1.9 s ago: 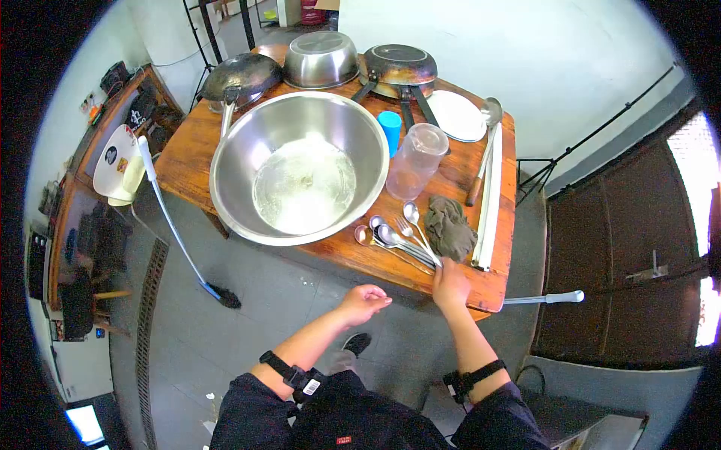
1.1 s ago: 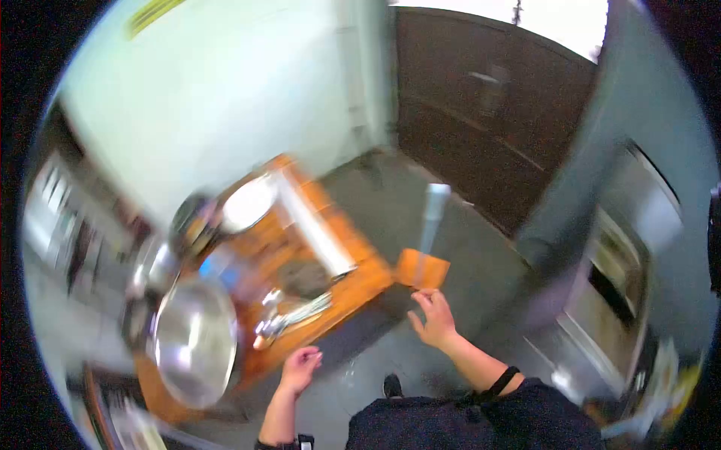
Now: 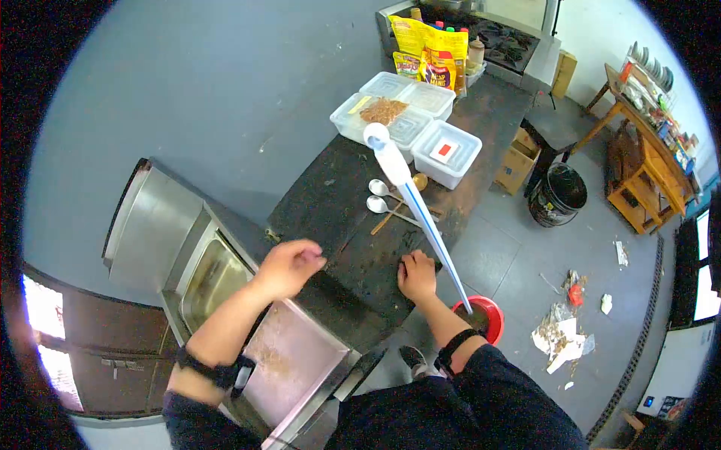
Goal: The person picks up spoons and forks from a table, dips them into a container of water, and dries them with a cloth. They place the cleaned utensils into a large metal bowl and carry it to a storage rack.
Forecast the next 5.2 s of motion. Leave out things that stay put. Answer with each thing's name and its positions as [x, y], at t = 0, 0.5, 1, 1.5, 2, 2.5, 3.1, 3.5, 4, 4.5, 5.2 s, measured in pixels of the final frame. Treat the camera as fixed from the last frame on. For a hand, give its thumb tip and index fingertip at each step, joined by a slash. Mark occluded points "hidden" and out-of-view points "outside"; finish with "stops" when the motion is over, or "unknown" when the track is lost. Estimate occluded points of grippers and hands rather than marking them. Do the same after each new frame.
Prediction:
long silver spoon: [393, 213] [413, 218] [371, 201] [138, 319] [143, 363] [173, 318] [231, 300] [225, 296] [128, 276] [135, 321] outside
left hand: [322, 264]/[316, 254] [372, 207]/[366, 202] [329, 192]/[328, 190] [139, 287]/[141, 276] [158, 367]/[155, 348] [185, 308]/[187, 308] [231, 313]/[231, 309] [226, 307]/[226, 304] [149, 268]/[150, 267] [148, 304]/[150, 302] outside
right hand: [404, 267]/[406, 260] [403, 268]/[405, 260] [403, 268]/[406, 263] [332, 283]/[329, 264] [191, 382]/[197, 386] [297, 336]/[301, 308] [307, 333]/[312, 314] [306, 333]/[315, 313] [313, 334]/[318, 315] [308, 339]/[320, 321] outside

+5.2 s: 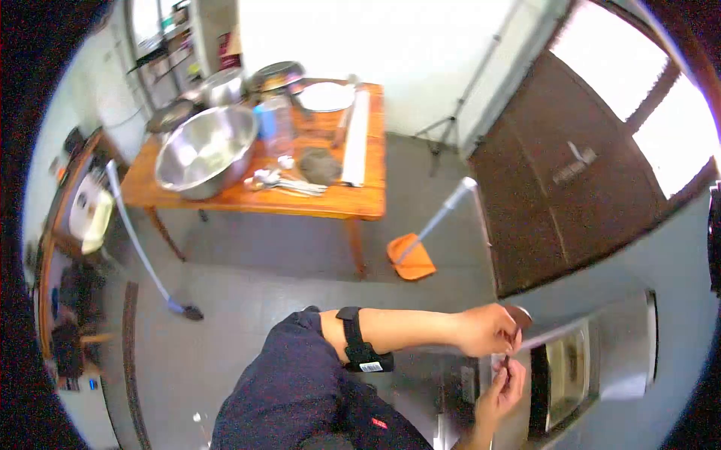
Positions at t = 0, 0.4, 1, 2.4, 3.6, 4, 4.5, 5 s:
long silver spoon: [510, 337] [309, 188] [282, 172] hidden hidden hidden hidden hidden
left hand: [509, 353]/[509, 352] [304, 210]/[303, 205] [244, 210]/[244, 211] outside outside outside outside outside
right hand: [501, 371]/[506, 362] [328, 205]/[332, 196] [298, 180]/[299, 174] outside outside outside outside outside

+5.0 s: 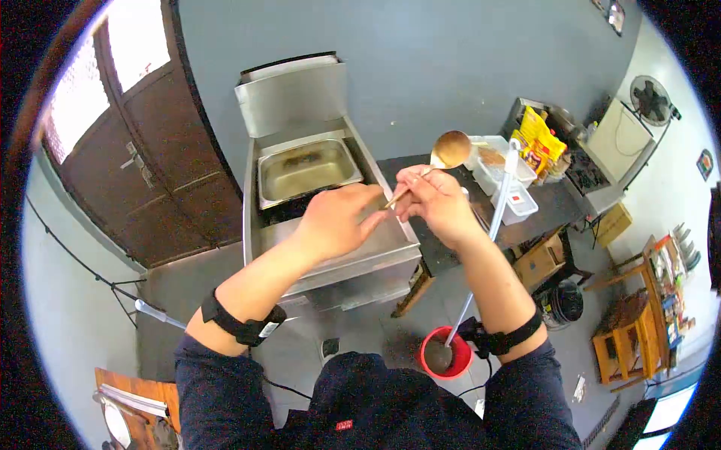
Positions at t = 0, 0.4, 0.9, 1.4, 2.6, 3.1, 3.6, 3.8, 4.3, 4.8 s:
long gold spoon: [422, 174] [334, 127] [299, 166] [294, 186] [286, 143] [252, 205] [170, 374] [159, 429] outside outside
left hand: [381, 216]/[378, 191] [262, 207]/[258, 196] [263, 204]/[263, 185] [260, 203]/[263, 183] [263, 206]/[255, 177] [196, 294]/[174, 276] [188, 438]/[173, 434] outside outside outside
right hand: [410, 173]/[400, 178] [341, 121]/[342, 129] [313, 166]/[313, 166] [302, 192]/[304, 191] [297, 136]/[297, 135] [264, 194]/[262, 190] [175, 355]/[172, 353] [160, 413]/[154, 417] outside outside

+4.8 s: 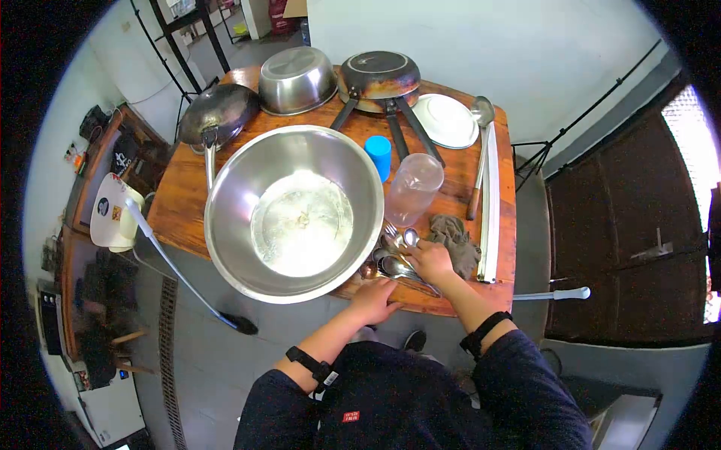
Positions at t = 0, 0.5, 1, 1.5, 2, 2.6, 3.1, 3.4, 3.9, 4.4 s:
long gold spoon: [406, 260] [423, 259] hidden hidden hidden hidden hidden hidden hidden hidden
left hand: [400, 306]/[395, 284] [424, 316]/[426, 295] [478, 406]/[488, 393] outside outside outside outside outside outside outside
right hand: [410, 257]/[409, 251] [445, 283]/[450, 270] [496, 445]/[505, 442] outside outside outside outside outside outside outside

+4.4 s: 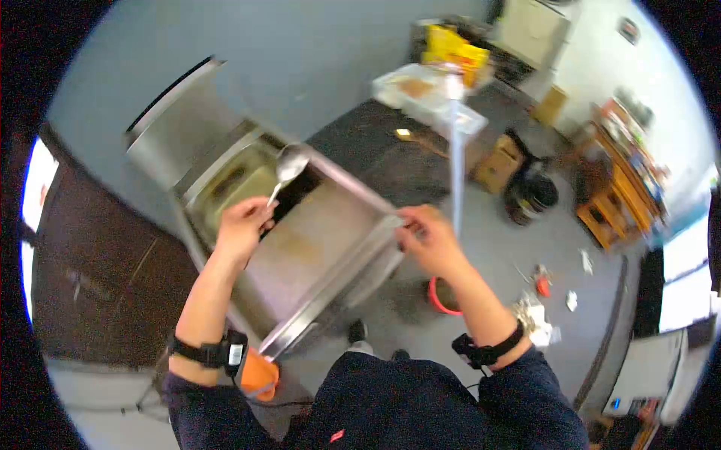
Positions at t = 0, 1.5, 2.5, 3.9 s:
long silver spoon: [274, 197] [262, 202] [219, 135] outside
left hand: [270, 208]/[276, 203] [252, 216]/[254, 213] [228, 141]/[225, 142] outside
right hand: [400, 233]/[404, 214] [358, 208]/[351, 197] [360, 212]/[353, 200] outside

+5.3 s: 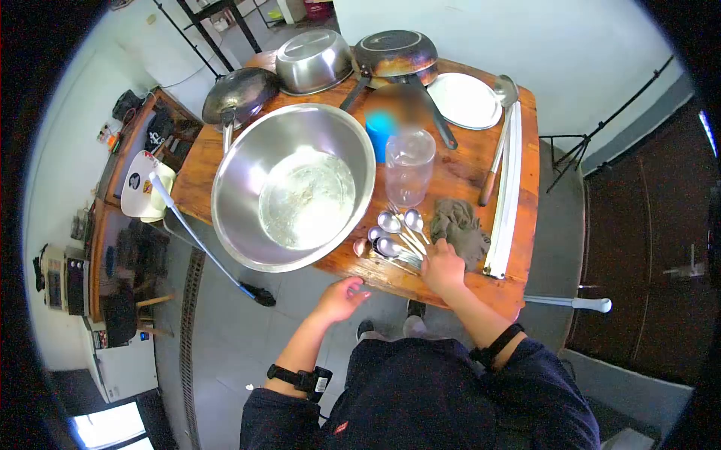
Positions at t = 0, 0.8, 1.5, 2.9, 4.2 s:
left hand: [368, 296]/[360, 282] [379, 351]/[381, 339] outside outside outside
right hand: [428, 261]/[432, 254] [469, 449]/[481, 447] outside outside outside

